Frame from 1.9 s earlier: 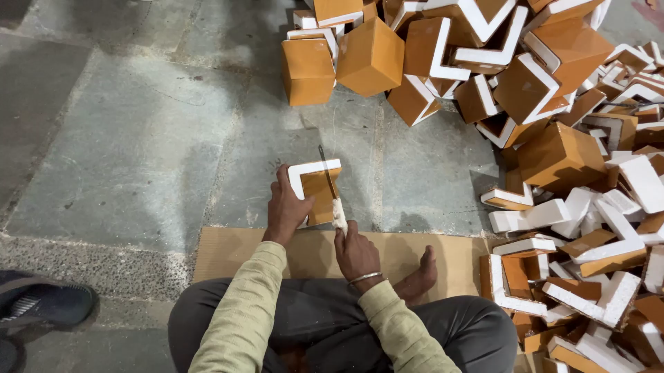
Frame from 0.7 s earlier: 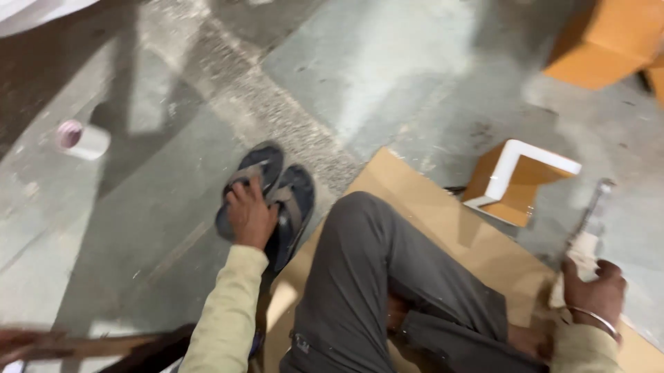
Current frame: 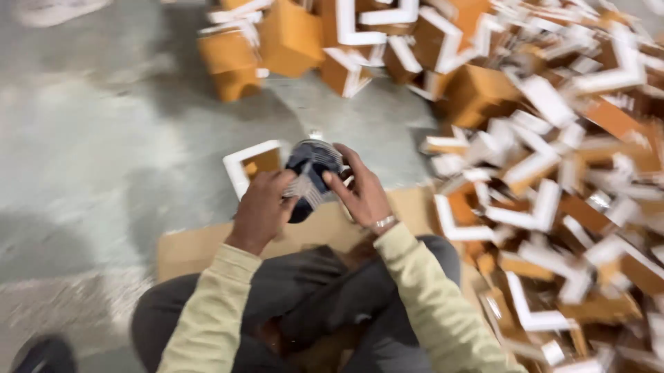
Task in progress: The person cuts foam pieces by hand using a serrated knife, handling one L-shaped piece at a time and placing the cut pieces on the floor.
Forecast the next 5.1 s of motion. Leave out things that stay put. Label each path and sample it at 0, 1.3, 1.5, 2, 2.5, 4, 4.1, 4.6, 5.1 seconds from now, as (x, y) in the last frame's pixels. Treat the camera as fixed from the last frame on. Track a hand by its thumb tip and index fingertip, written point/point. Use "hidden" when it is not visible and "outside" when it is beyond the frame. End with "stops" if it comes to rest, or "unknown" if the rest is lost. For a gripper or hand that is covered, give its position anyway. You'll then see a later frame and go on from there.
dark flip-flop sandal: (310, 178) (389, 207) (389, 207) (397, 205) (409, 192) (183, 266) (181, 265) (201, 251) (184, 260)
left hand: (295, 198)/(291, 174) (340, 247)/(340, 252) (340, 246)/(339, 252) (339, 245)/(340, 249) (332, 249)/(332, 255) (160, 255)/(150, 228) (156, 258)/(144, 231) (188, 249)/(177, 215) (167, 260)/(145, 240)
right hand: (325, 176)/(336, 147) (376, 189)/(370, 164) (378, 186)/(378, 171) (400, 197)/(394, 172) (422, 170)/(433, 144) (251, 206)/(266, 200) (250, 206)/(264, 200) (258, 255)/(268, 250) (263, 247)/(270, 240)

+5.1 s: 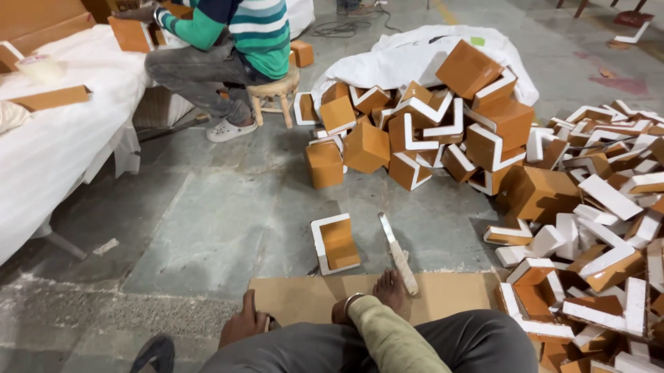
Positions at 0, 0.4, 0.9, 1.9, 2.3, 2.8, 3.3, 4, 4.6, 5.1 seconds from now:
dark flip-flop sandal: (270, 323) (263, 312) (245, 317) (275, 322) (310, 329) (310, 329) (310, 329) (310, 329) hidden hidden
dark flip-flop sandal: (155, 355) (155, 355) (155, 355) (155, 355) (155, 355) (234, 308) (359, 214) (399, 270) (397, 265) (386, 264)
left hand: (265, 308)/(251, 290) (272, 313)/(270, 295) (252, 317)/(242, 300) (272, 314)/(270, 296) (221, 340)/(213, 328) (226, 319)/(221, 318) (340, 248)/(332, 224) (349, 291)/(355, 284) (371, 292)/(371, 268) (379, 290)/(371, 264)
right hand: (339, 322)/(346, 317) (341, 318)/(347, 315) (361, 335)/(364, 332) (331, 359)/(332, 362) (333, 339)/(334, 336) (340, 288)/(345, 269) (367, 256)/(363, 193) (389, 276)/(384, 243) (402, 252)/(393, 255) (394, 239)/(378, 256)

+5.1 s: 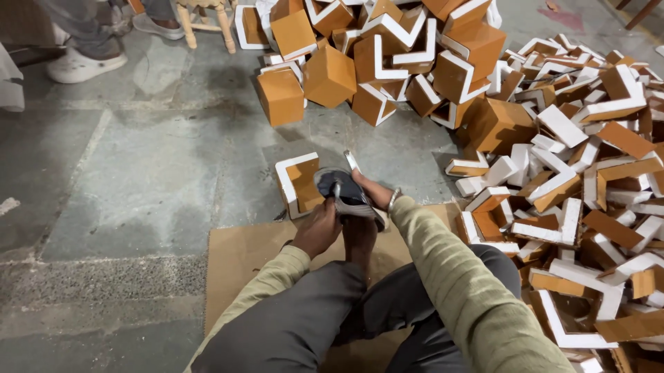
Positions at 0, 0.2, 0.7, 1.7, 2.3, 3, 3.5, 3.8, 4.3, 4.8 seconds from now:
serrated knife with white wrapped handle: (352, 163) (352, 163) (352, 163) (352, 163) (368, 149) (351, 135) (335, 145) stops
L-shaped brown and white foam piece: (300, 184) (300, 184) (300, 184) (300, 184) (300, 184) (318, 174) stops
dark flip-flop sandal: (347, 195) (338, 197) (346, 204) (450, 249) stops
left hand: (342, 221)/(334, 196) (340, 225)/(333, 204) (336, 226)/(327, 203) (228, 231)/(244, 236) (297, 182)/(276, 176) (314, 178)/(284, 154) (316, 182)/(288, 154) stops
right hand: (356, 170)/(339, 188) (324, 171)/(326, 169) (317, 186)/(335, 189) (503, 254)/(502, 261) (367, 204)/(378, 189) (355, 194)/(363, 191) (341, 204)/(348, 199) (340, 204)/(347, 200) (339, 198)/(348, 197) (344, 201)/(352, 196)

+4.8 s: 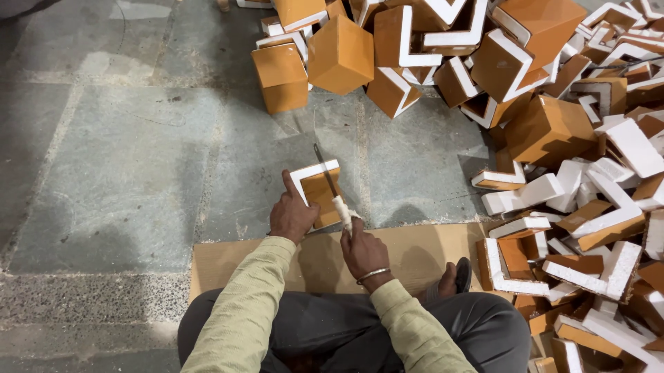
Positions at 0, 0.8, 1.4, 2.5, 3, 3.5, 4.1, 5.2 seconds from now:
serrated knife with white wrapped handle: (335, 196) (333, 196) (332, 197) (325, 190) (315, 183) (331, 199) (330, 200) (325, 196)
left hand: (313, 204)/(281, 169) (314, 203)/(282, 169) (314, 203)/(281, 169) (312, 174)/(306, 169) (303, 184)/(303, 181) (304, 180)/(306, 178) (306, 183)/(307, 178) (311, 185)/(312, 182)
right hand: (344, 232)/(354, 223) (343, 234)/(353, 224) (342, 235)/(352, 223) (334, 230)/(344, 222) (324, 207)/(331, 200) (334, 203)/(340, 194) (332, 202)/(337, 193) (339, 224)/(342, 219)

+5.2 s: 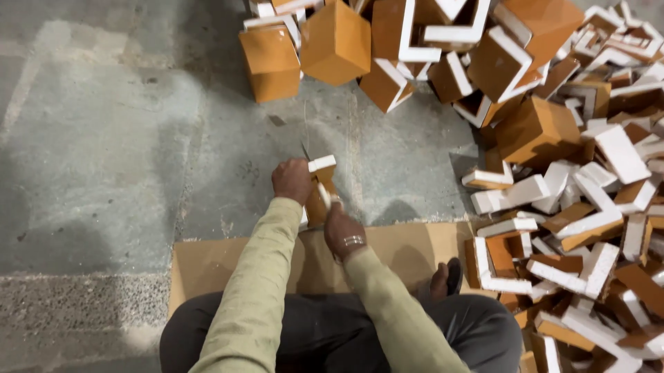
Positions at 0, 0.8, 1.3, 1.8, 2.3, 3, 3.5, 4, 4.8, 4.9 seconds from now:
serrated knife with white wrapped handle: (321, 186) (329, 219) (329, 218) (328, 225) (327, 222) hidden hidden (321, 205) (313, 192) (314, 191)
L-shaped brown and white foam piece: (319, 189) (319, 194) (320, 194) (320, 193) (315, 192) (317, 210) (303, 199) (296, 189) (297, 179) (298, 179)
left hand: (305, 175)/(306, 172) (301, 176)/(305, 172) (303, 178)/(305, 174) (301, 177)/(303, 172) (296, 174)/(297, 169) (300, 187)/(294, 177) (294, 164)/(292, 158) (286, 152)/(271, 148) (301, 196)/(298, 183) (300, 194)/(297, 185)
right hand: (333, 215)/(336, 211) (339, 244)/(346, 236) (341, 248)/(348, 242) (341, 260)/(346, 251) (335, 254)/(344, 250) unknown

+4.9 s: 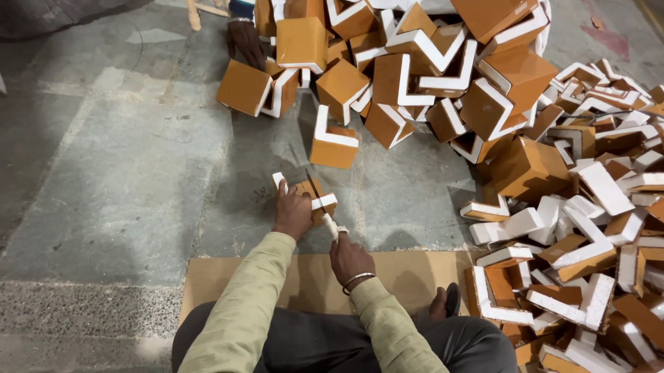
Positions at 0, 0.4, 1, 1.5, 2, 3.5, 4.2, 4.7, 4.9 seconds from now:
serrated knife with white wrapped handle: (323, 209) (327, 220) (322, 213) (322, 215) (324, 224) (333, 246) (346, 295) (338, 311) (337, 301)
L-shaped brown and white foam piece: (308, 199) (309, 198) (309, 198) (311, 199) (313, 202) (322, 223) (310, 235) (501, 161) (395, 220)
left hand: (310, 213)/(307, 204) (309, 207)/(308, 204) (316, 216)/(311, 210) (313, 216)/(311, 208) (315, 216)/(312, 210) (354, 211)/(331, 206) (337, 220)/(312, 211) (535, 148)/(511, 104) (430, 205)/(404, 188)
right hand: (333, 244)/(341, 238) (335, 252)/(344, 244) (330, 241)/(337, 237) (329, 240)/(336, 237) (331, 250)/(337, 247) (346, 267)/(352, 265) (362, 318)/(368, 307) (355, 325)/(350, 308) (359, 323)/(355, 310)

